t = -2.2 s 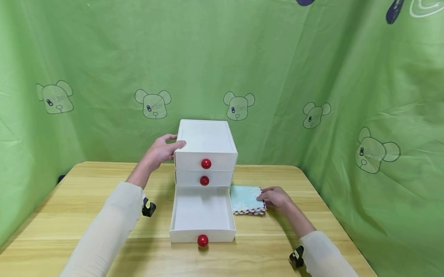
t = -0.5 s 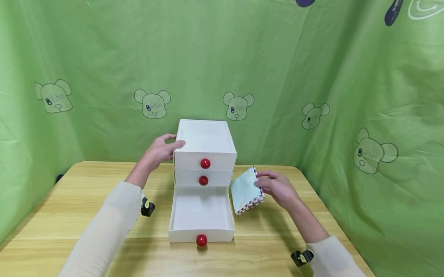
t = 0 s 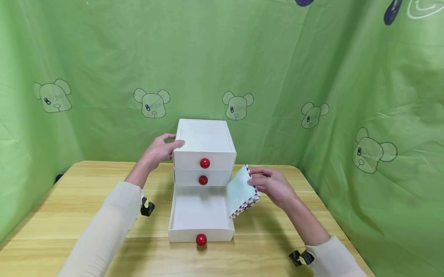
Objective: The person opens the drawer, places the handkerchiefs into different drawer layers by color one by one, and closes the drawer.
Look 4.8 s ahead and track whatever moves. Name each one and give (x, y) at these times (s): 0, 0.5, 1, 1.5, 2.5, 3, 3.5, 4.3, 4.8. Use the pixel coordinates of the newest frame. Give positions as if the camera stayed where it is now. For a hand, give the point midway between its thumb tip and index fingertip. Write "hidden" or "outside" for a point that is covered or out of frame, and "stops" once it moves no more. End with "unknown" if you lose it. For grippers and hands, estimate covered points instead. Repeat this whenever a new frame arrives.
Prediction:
folded light blue handkerchief with checkered trim: (242, 192) (227, 199) (208, 202) (201, 206) stops
right hand: (259, 176) (246, 184) (229, 189) (221, 196) (225, 198) (226, 198) (227, 196) (219, 211) (218, 240)

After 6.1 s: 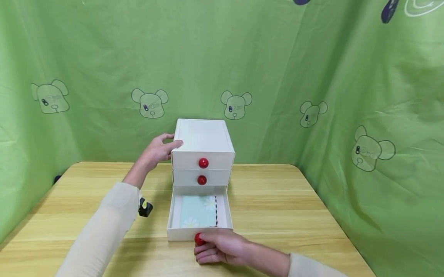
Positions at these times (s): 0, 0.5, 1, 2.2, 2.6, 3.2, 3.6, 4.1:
white plastic drawer with red knob: (200, 216) (201, 213) (202, 208) (201, 197) (200, 194) stops
right hand: (208, 237) (210, 234) (211, 222) (211, 201) (211, 196) stops

